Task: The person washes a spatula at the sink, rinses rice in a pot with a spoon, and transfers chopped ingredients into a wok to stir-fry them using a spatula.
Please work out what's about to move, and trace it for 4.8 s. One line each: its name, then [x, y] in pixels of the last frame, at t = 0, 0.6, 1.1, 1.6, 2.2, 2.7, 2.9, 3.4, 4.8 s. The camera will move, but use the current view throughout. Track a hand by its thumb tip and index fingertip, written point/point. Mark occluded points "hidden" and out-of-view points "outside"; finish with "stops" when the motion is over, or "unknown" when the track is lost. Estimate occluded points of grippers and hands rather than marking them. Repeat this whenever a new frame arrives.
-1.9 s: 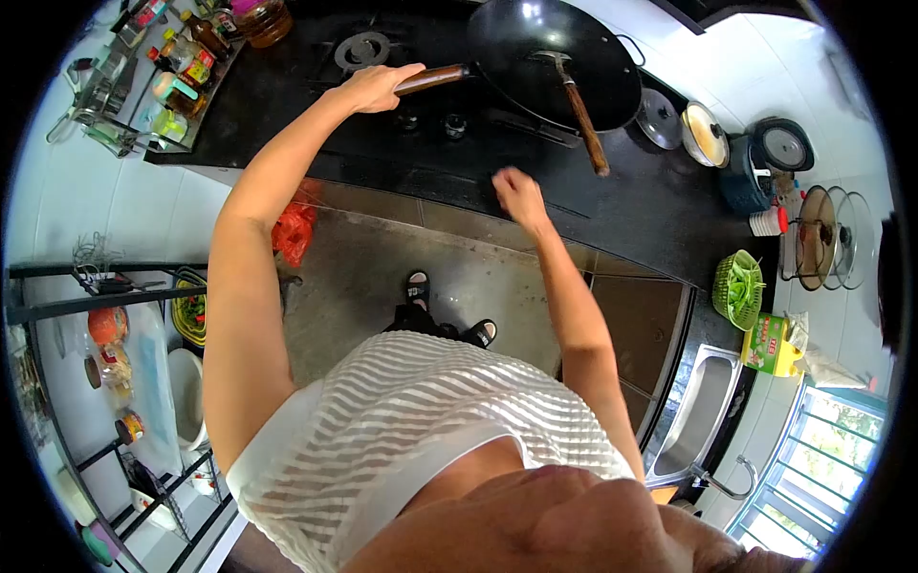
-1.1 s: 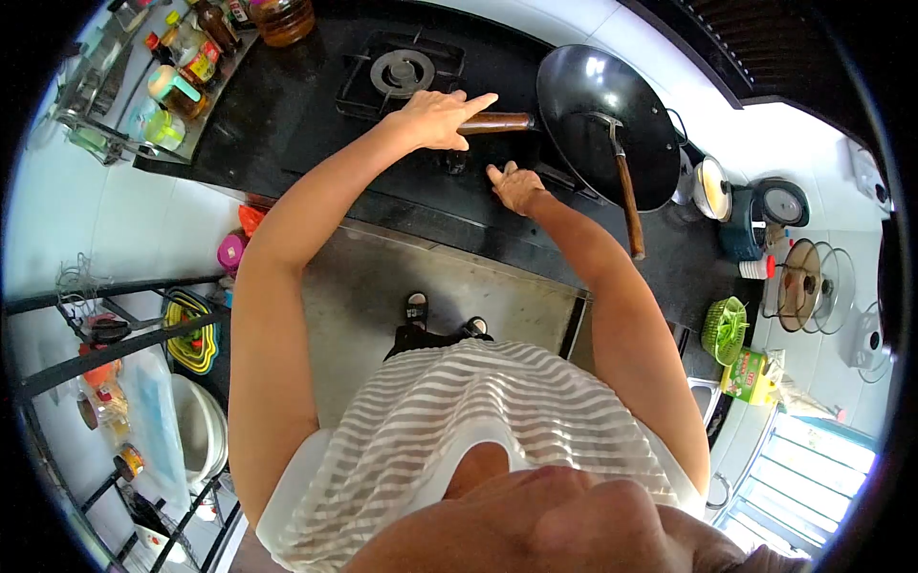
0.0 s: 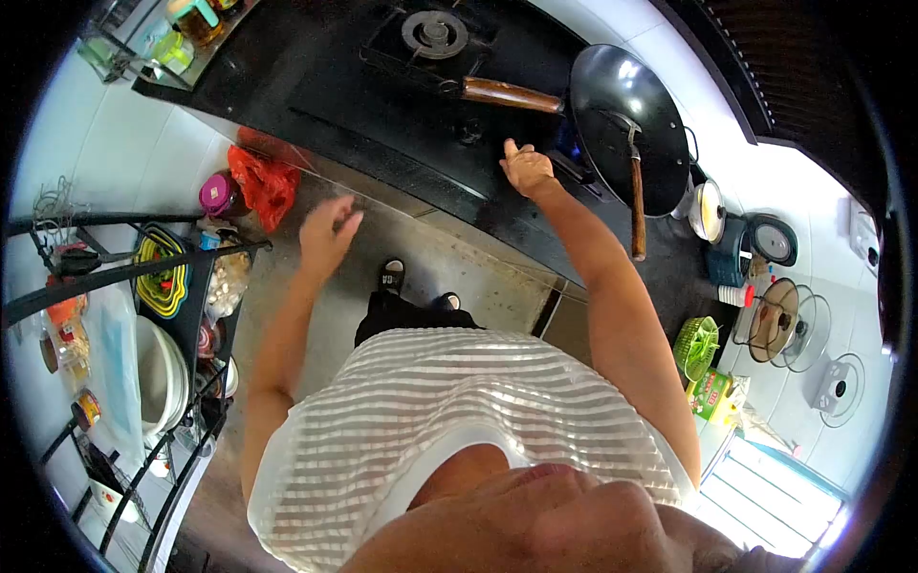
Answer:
metal spatula with wooden handle: [635, 178] [635, 178] [635, 178] [635, 178] [635, 178] [634, 180] [663, 155] [664, 164] [655, 135]
left hand: [360, 218]/[353, 199] [352, 284]/[349, 273] [357, 310]/[355, 300] [373, 337]/[370, 328] [366, 343]/[362, 334] [373, 327]/[371, 316] [382, 327]/[380, 317] [306, 238]/[289, 212] [341, 263]/[341, 251]
right hand: [502, 162]/[513, 146] [502, 163]/[514, 151] [503, 161]/[514, 148] [500, 161]/[513, 147] [502, 169]/[514, 135] [639, 239]/[632, 213] [672, 191]/[676, 180] [707, 167]/[696, 171] [708, 140]/[698, 147]

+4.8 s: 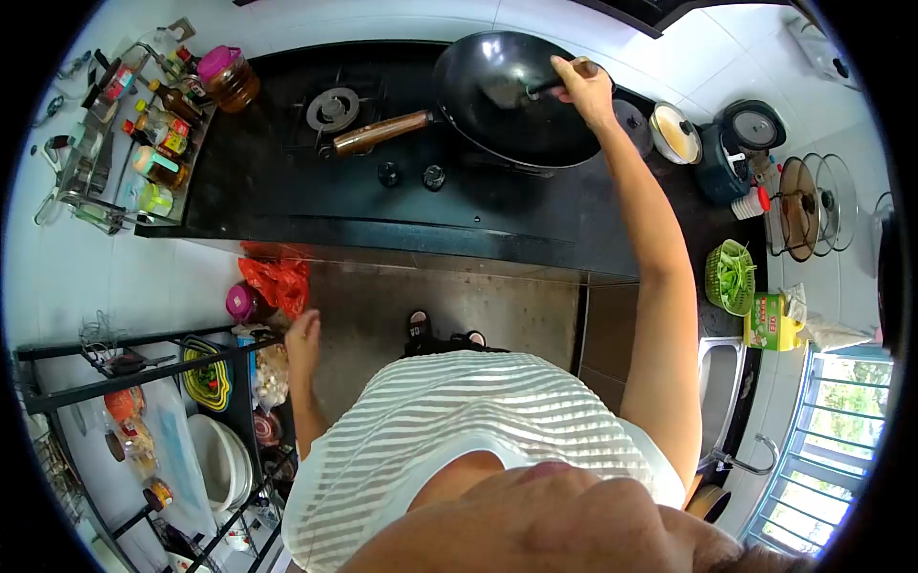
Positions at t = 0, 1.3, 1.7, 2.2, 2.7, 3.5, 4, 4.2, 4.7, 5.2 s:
metal spatula with wooden handle: [542, 87] [543, 86] [711, 326] [699, 359] [647, 129] [589, 104] [548, 99] [548, 103] [569, 106] [621, 147]
left hand: [315, 320]/[313, 310] [388, 286]/[392, 275] [703, 529]/[709, 528] [709, 568]/[708, 568] [649, 539]/[645, 535] [367, 154]/[370, 126] [377, 148]/[386, 112] [377, 148]/[386, 113] [379, 149]/[386, 112] [473, 194]/[482, 171]
right hand: [560, 56]/[568, 70] [592, 106]/[589, 103] [715, 401]/[714, 388] [707, 427]/[706, 417] [686, 148]/[672, 141] [594, 45]/[600, 63] [582, 91]/[579, 92] [584, 100]/[580, 100] [583, 68]/[586, 79] [679, 233]/[683, 217]

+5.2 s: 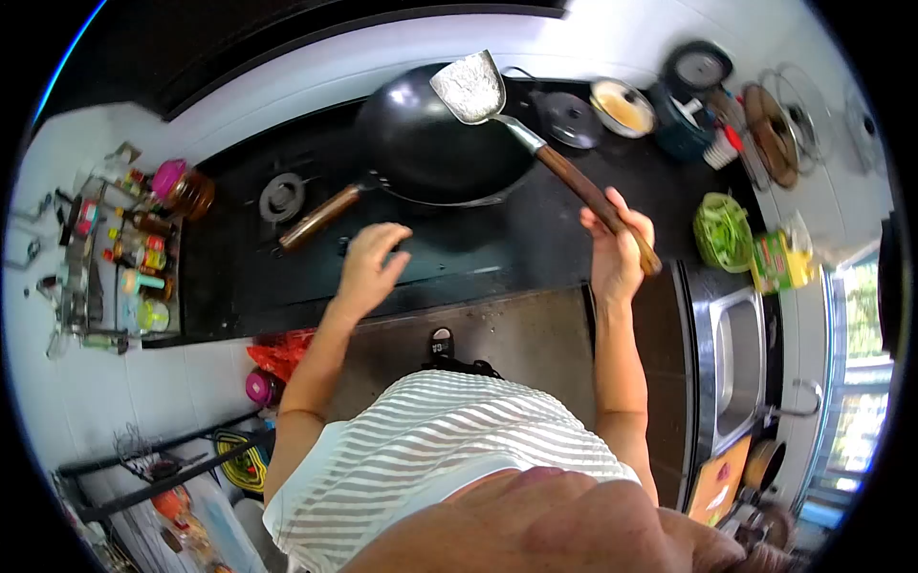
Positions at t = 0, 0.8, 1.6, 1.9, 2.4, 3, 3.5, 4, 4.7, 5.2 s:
metal spatula with wooden handle: [548, 155] [742, 410] [739, 377] stops
chrome faucet lever: hidden [793, 438] [771, 422] stops
steel wool scourer: hidden [772, 332] [772, 332] [772, 332] [772, 332] [771, 329] [734, 385] [743, 383] [738, 390] [748, 381]
left hand: [408, 259]/[410, 235] [733, 415]/[730, 416] [739, 380]/[736, 383] [740, 389]/[737, 390] [742, 391]/[739, 391] [739, 384]/[735, 383] [741, 391]/[738, 389] [739, 392]/[736, 390] [739, 394]/[737, 390] [729, 381]/[738, 375]
right hand: [625, 235]/[627, 213] [716, 441]/[730, 440] [779, 414]/[775, 418] [778, 417]/[771, 416] [776, 420]/[772, 421] [769, 335]/[773, 329] [735, 378]/[736, 378] [741, 381]/[744, 379] [739, 392]/[741, 389] [749, 388]/[751, 382]

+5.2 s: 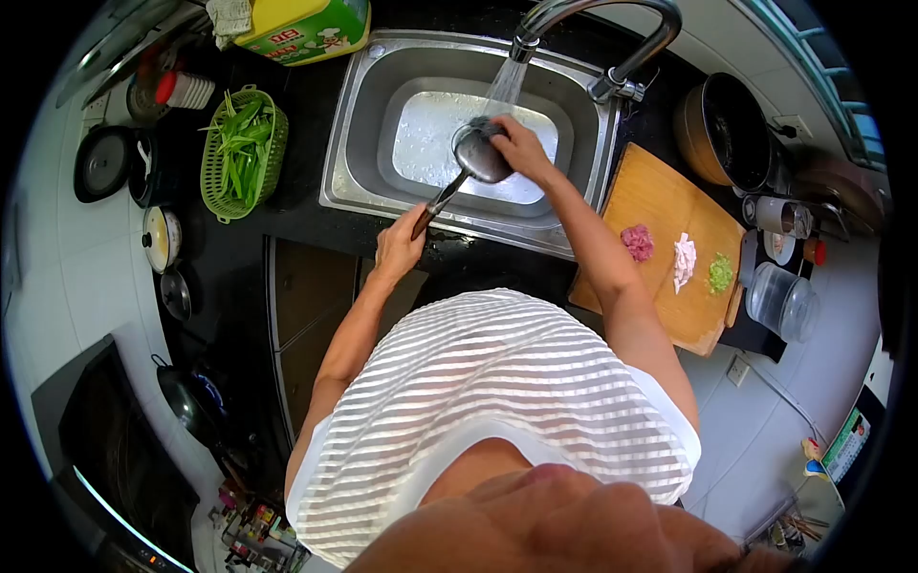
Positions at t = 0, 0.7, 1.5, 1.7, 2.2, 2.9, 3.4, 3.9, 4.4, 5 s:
metal spatula with wooden handle: [438, 203] [423, 186] [446, 196] [450, 202] [506, 122] [459, 188] [424, 250] [364, 290] [195, 409] [203, 395]
steel wool scourer: [492, 130] [517, 126] [473, 128] [500, 131] [561, 143] [557, 146] [501, 112] [483, 11] [489, 13] [495, 15]
left hand: [424, 226]/[423, 203] [428, 195]/[441, 186] [446, 200]/[467, 197] [450, 206]/[467, 205] [504, 105]/[509, 111] [449, 223]/[455, 197] [416, 292]/[421, 258] [359, 338]/[353, 304] [185, 422]/[179, 426] [189, 407]/[188, 406]
right hand: [501, 141]/[498, 125] [513, 134]/[515, 118] [484, 128]/[478, 122] [509, 106]/[509, 101] [562, 142]/[570, 137] [560, 139]/[551, 124] [494, 111]/[493, 97] [467, 36]/[478, 10] [499, 84]/[505, 64] [455, 128]/[455, 109]

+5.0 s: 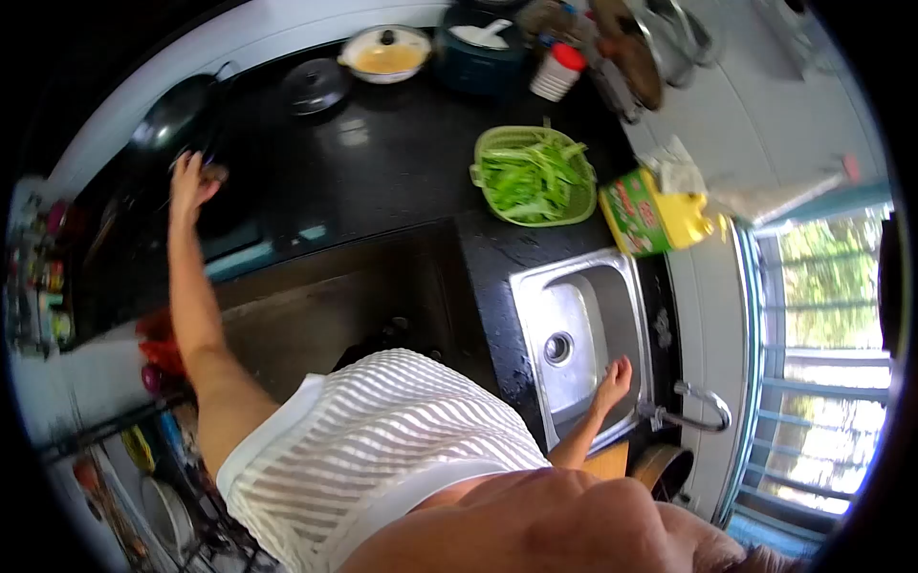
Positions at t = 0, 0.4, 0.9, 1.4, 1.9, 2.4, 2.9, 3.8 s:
metal spatula with wooden handle: [201, 166] [190, 164] [177, 161] [177, 161] [177, 161] hidden hidden hidden
black inner pot of rice: [480, 36] [480, 36] [481, 31] [483, 26] [519, 18] [622, 263] [627, 387] [617, 383]
left hand: [193, 158]/[189, 153] outside [455, 18]/[448, 20] [458, 9]/[450, 12] outside [618, 222]/[625, 213] [633, 364]/[638, 356] [624, 362]/[630, 354]
right hand: [615, 364]/[623, 357] [618, 281]/[622, 272] [520, 38]/[524, 42] [519, 26]/[519, 31] [552, 39]/[560, 40] [638, 321]/[628, 322] [671, 424]/[671, 429] [648, 387]/[645, 378]

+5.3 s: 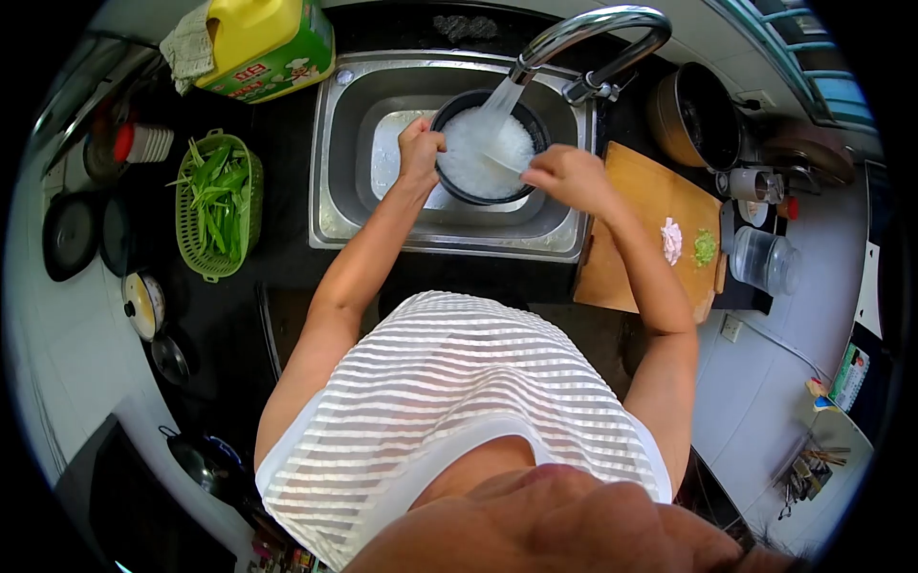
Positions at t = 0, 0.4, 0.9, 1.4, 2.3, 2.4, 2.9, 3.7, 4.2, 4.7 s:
black inner pot of rice: [489, 148] [486, 147] [452, 170] [383, 217] [351, 224] [351, 225] [324, 238] [190, 334] [163, 311] [165, 206]
white plastic rice spoon: [509, 168] [517, 148] [476, 176] [391, 179] [324, 278] [295, 277] [234, 328] [191, 304] stops
green basket of leafy vegetables: [218, 203] [218, 203] [218, 203] [218, 203] [218, 203] [218, 203] [218, 203] [218, 203] [241, 210] [255, 226]
left hand: [446, 144]/[430, 138] [439, 145]/[423, 139] [408, 169]/[392, 169] [344, 229]/[327, 231] [316, 232]/[300, 237] [316, 231]/[300, 234] [287, 249]/[269, 252] [183, 367]/[177, 370] [165, 343]/[160, 344] [163, 234]/[159, 244]
right hand: [536, 167]/[544, 164] [621, 56]/[604, 62] [514, 174]/[520, 161] [448, 171]/[439, 157] [392, 239]/[395, 241] [397, 230]/[397, 225] [380, 246]/[366, 235] [254, 191]/[277, 177] [274, 198]/[276, 198] [295, 225]/[293, 220]

